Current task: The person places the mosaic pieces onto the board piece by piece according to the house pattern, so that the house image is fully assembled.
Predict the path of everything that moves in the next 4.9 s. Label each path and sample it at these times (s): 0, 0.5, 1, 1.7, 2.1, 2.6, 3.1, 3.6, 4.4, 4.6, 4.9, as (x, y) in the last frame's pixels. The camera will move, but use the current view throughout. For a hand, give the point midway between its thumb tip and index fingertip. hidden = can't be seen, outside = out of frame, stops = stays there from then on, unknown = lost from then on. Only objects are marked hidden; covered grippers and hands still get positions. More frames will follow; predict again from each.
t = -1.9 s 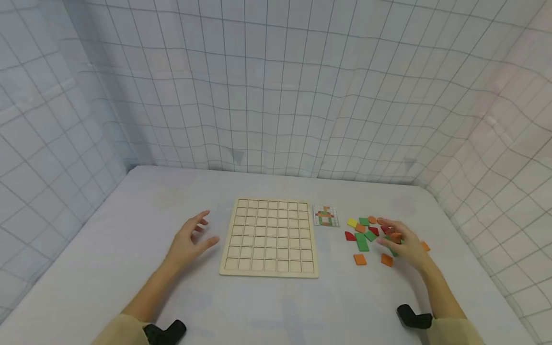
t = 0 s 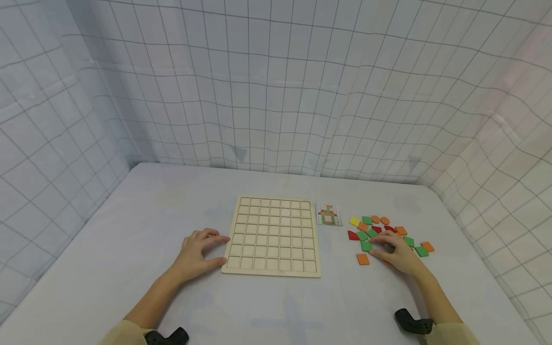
green square tile: (367, 246) (359, 234) (321, 222) (268, 231) (253, 236) stops
right hand: (360, 248) (352, 236) (316, 224) (263, 233) (246, 237) (243, 238) (244, 239) (244, 239) (296, 208) (316, 208) (338, 213)

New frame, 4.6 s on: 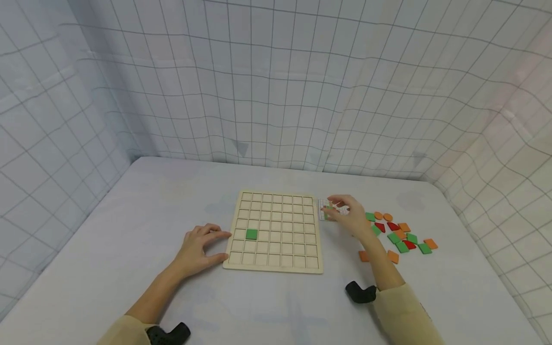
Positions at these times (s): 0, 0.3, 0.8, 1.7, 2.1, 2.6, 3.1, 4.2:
green square tile: (365, 232) (365, 232) (365, 232) (365, 232) (365, 231) (353, 218) (314, 221) (253, 241)
right hand: (318, 204) (340, 210) (354, 226) (357, 233) (357, 231) (345, 219) (307, 223) (245, 243)

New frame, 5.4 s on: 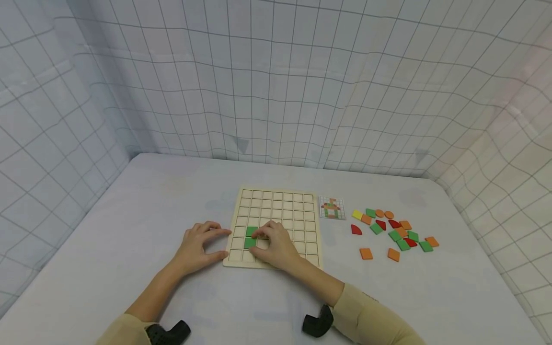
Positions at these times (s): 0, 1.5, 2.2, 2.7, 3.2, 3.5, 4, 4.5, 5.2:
green square tile: (376, 228) (376, 228) (376, 228) (373, 227) (373, 227) (371, 220) (344, 213) (305, 219) (263, 244)
right hand: (243, 243) (360, 210) (369, 228) (367, 228) (367, 228) (363, 222) (338, 215) (299, 222) (257, 245)

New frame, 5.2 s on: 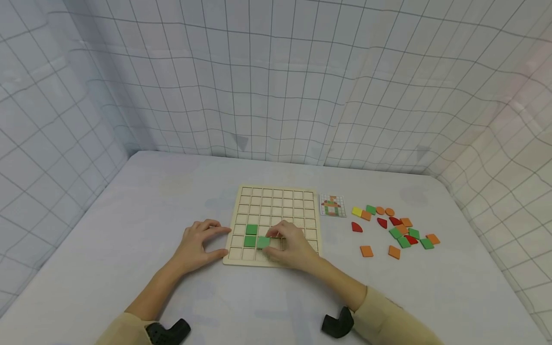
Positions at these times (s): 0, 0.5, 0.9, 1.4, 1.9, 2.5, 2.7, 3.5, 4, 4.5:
green square tile: (263, 242) (251, 251) stops
right hand: (257, 244) (244, 252) (241, 255) (241, 255) (259, 234) (325, 218) (340, 223) (359, 250) (360, 252) (355, 244)

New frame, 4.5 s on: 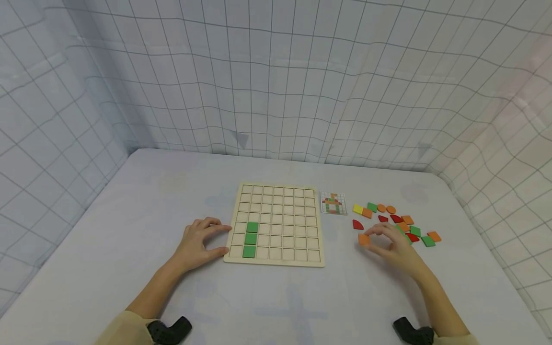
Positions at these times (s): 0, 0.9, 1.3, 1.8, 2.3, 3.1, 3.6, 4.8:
orange square tile: (364, 240) (297, 231) (274, 246) (263, 251) stops
right hand: (356, 242) (290, 233) (266, 246) (255, 253) (254, 253) (269, 235) (318, 220) (388, 245)

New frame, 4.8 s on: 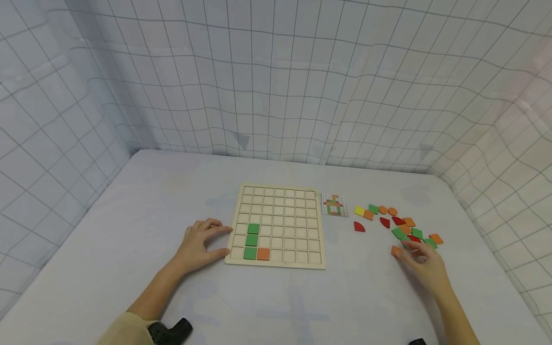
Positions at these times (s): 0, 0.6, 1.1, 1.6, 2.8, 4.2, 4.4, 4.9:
orange square tile: (397, 251) (397, 251) (391, 243) (351, 231) (278, 252) stops
right hand: (390, 247) (389, 252) (383, 244) (344, 233) (270, 254) (310, 221) (332, 214) (375, 214)

